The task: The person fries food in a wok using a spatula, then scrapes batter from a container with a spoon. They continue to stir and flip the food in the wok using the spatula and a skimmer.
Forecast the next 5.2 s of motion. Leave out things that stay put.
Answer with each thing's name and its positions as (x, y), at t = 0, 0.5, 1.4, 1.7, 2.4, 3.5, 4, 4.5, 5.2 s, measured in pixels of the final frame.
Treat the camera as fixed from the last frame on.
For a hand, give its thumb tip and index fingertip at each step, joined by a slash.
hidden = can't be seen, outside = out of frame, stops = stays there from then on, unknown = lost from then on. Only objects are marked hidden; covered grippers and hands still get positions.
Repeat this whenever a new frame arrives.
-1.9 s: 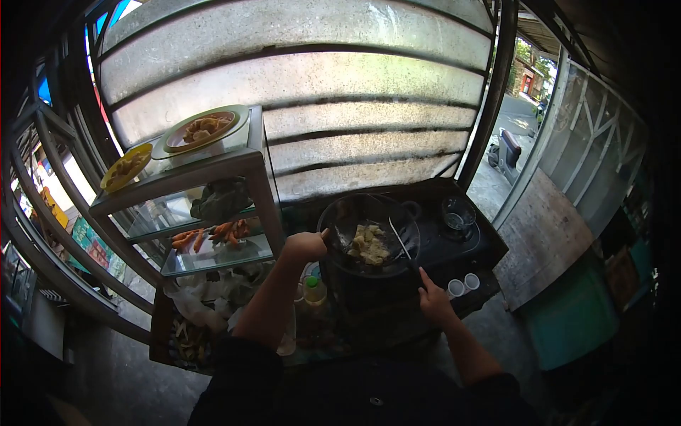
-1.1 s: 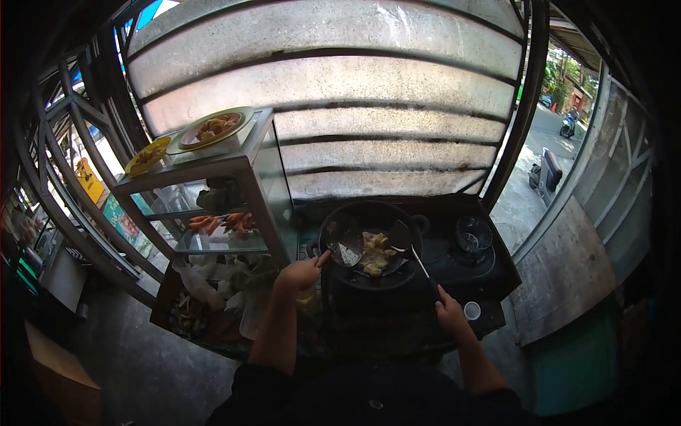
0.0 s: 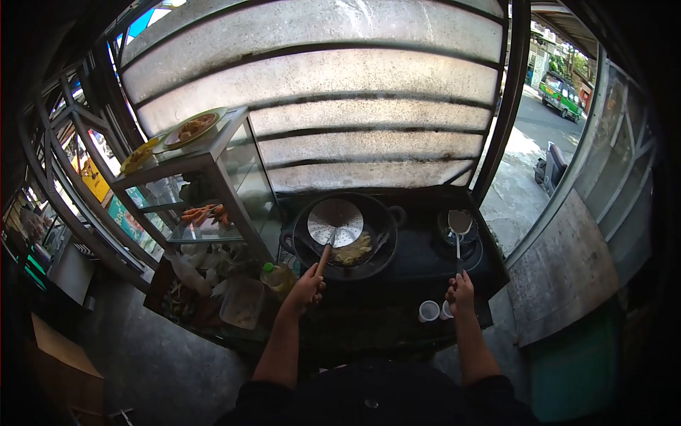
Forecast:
metal skimmer with wooden handle: (335, 225) (339, 218) (431, 219) (450, 223) (455, 227) stops
metal spatula with black handle: (459, 244) (457, 244) (476, 232) (486, 233) (482, 236) (448, 239) (445, 239) (456, 237) (483, 238)
left hand: (320, 277)/(318, 264) (337, 276)/(332, 264) (417, 264)/(414, 251) (442, 252)/(438, 247) (426, 244)/(432, 250) (358, 305)/(371, 306) (346, 308)/(358, 308) (345, 310)/(357, 309) (357, 306)/(367, 308)
right hand: (457, 275)/(459, 266) (459, 269)/(463, 260) (472, 276)/(480, 263) (486, 284)/(491, 272) (488, 282)/(495, 266) (422, 271)/(426, 270) (413, 264)/(416, 263) (436, 268)/(439, 268) (506, 270)/(508, 265)

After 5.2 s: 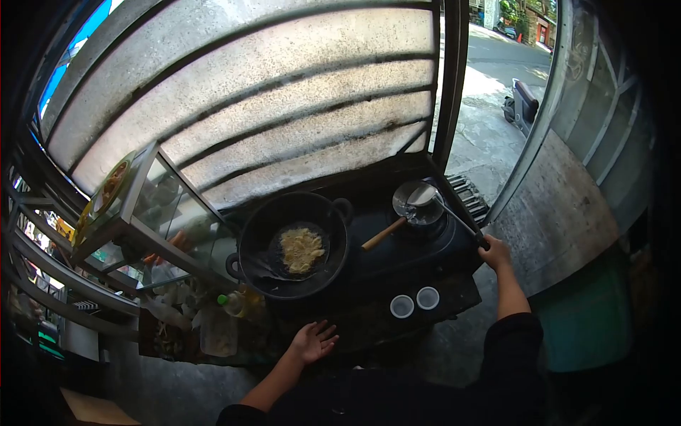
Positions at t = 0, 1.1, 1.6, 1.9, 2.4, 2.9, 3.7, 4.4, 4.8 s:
rectangular plastic batter container: (218, 332) (218, 332) (218, 332) (218, 332) (218, 332) (218, 332) (138, 307) (126, 318) (120, 321)
gold metal spoon: hidden hidden hidden hidden hidden hidden (119, 323) (105, 336) (97, 337)
left hand: (316, 324)/(327, 322) (325, 326)/(337, 325) (322, 333)/(335, 333) (279, 355)/(291, 354) (197, 382)/(201, 380) (203, 350)/(208, 349) (118, 325)/(134, 317) (103, 333)/(117, 318) (95, 327)/(111, 319)
right hand: (484, 249)/(486, 241) (483, 245)/(492, 225) (492, 280)/(505, 263) (429, 331)/(439, 321) (261, 379)/(254, 372) (221, 354)/(232, 345) (128, 335)/(126, 330) (107, 341)/(109, 341) (104, 355)/(100, 352)

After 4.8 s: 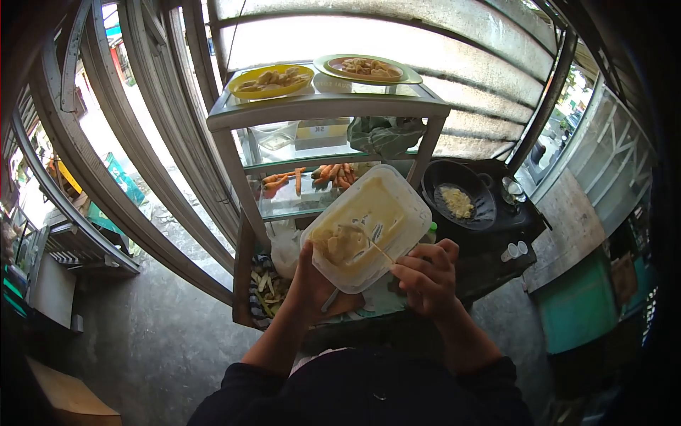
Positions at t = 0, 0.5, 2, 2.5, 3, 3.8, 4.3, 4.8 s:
gold metal spoon: (372, 245) (349, 263) (357, 271) (368, 256) (365, 270) (352, 241) (367, 245) (360, 253)
left hand: (307, 240)/(337, 228) (311, 246)/(337, 235) (300, 245)/(320, 224) (313, 256)/(316, 229) (325, 260)/(320, 242) (289, 245)/(325, 229) (295, 242)/(320, 231) (305, 247)/(315, 230)
right hand: (394, 280)/(393, 272) (377, 294)/(372, 286) (390, 299)/(386, 291) (400, 271)/(402, 267) (393, 275)/(385, 279) (380, 274)/(378, 266) (393, 273)/(391, 264) (401, 251)/(394, 256)

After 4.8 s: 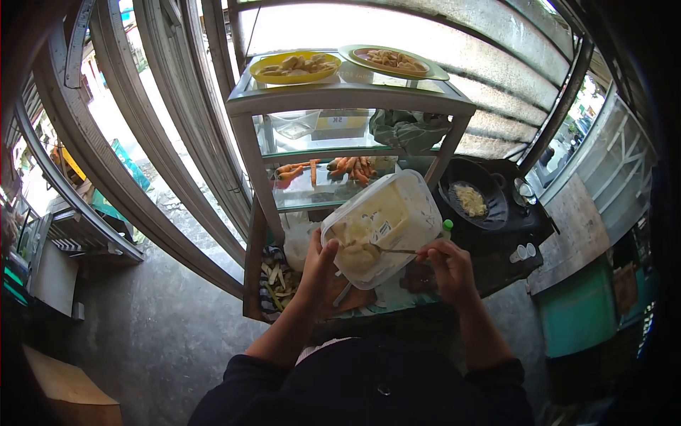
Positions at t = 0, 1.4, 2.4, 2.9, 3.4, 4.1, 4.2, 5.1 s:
rectangular plastic batter container: (381, 229) (376, 227) (389, 294) (394, 273) stops
gold metal spoon: (387, 250) (388, 245) (414, 265) (414, 265) hidden hidden hidden hidden
left hand: (334, 243)/(339, 225) (319, 245)/(345, 230) (378, 309)/(378, 309) (389, 292)/(393, 300) (391, 297)/(399, 296) (414, 294)/(424, 292) (422, 290)/(432, 287) (514, 264)/(517, 261)
right hand: (431, 250)/(423, 254) (430, 262)/(428, 259) (463, 311)/(467, 299) (485, 313)/(483, 306) (524, 274)/(521, 270) (529, 255)/(526, 252) (539, 248)/(536, 246) (556, 221)/(559, 213)

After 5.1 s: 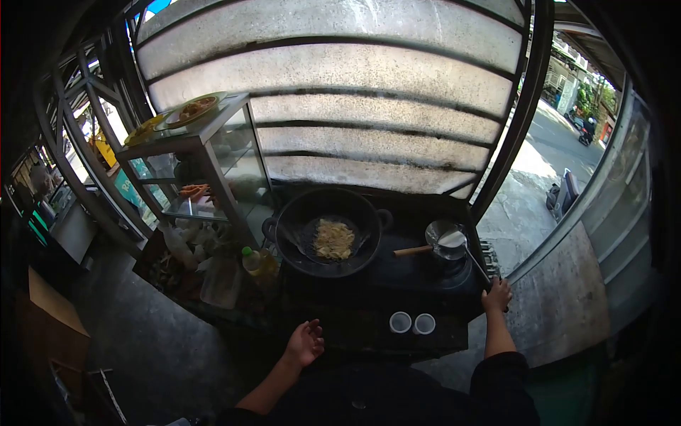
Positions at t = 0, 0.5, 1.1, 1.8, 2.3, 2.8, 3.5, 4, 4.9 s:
metal skimmer with wooden handle: (445, 241) (445, 241) (445, 241) (311, 197) (263, 219) (259, 221) (260, 217) (259, 217) (265, 207)
metal spatula with black handle: (473, 259) (475, 259) (493, 266) (405, 236) (362, 246) (322, 259) (367, 238) (320, 262) (363, 239)
batch of battered fried pieces: (334, 240) (334, 240) (334, 240) (334, 240) (334, 240) (310, 241) (309, 241) (297, 238) (300, 236)
left hand: (307, 324)/(315, 323) (386, 278)/(386, 270) (411, 262)/(405, 257) (303, 281)/(303, 280) (248, 298)/(249, 294) (227, 294)/(230, 289) (227, 288)/(230, 285) (227, 288)/(230, 285) (234, 279)/(237, 276)
right hand: (487, 292)/(497, 280) (493, 290)/(498, 282) (491, 306)/(490, 302) (420, 292)/(416, 286) (359, 281)/(370, 266) (335, 277)/(333, 273) (372, 277)/(380, 261) (340, 277)/(335, 276) (365, 278)/(376, 261)

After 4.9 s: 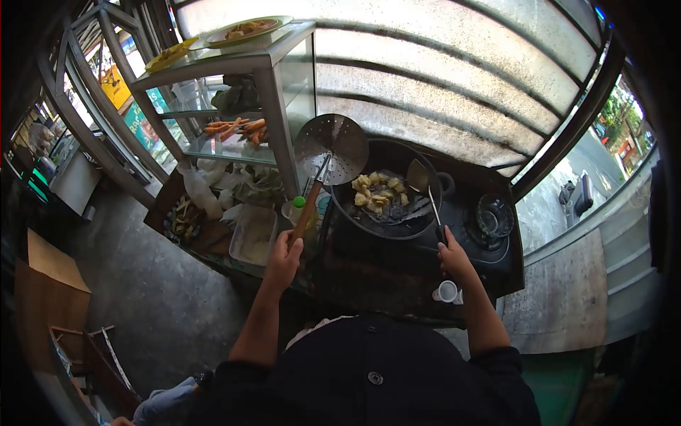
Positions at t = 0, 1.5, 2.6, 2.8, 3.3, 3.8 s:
metal skimmer with wooden handle: (330, 152) (314, 151) (318, 149) (316, 149) (330, 151) (320, 152)
metal spatula with black handle: (432, 202) (432, 205) (428, 195) (427, 210) (390, 214) (403, 201)
right hand: (439, 246)/(447, 228) (441, 246)/(448, 230) (438, 243)/(444, 225) (437, 250)/(444, 235) (406, 238)/(404, 232) (428, 247)/(428, 229)

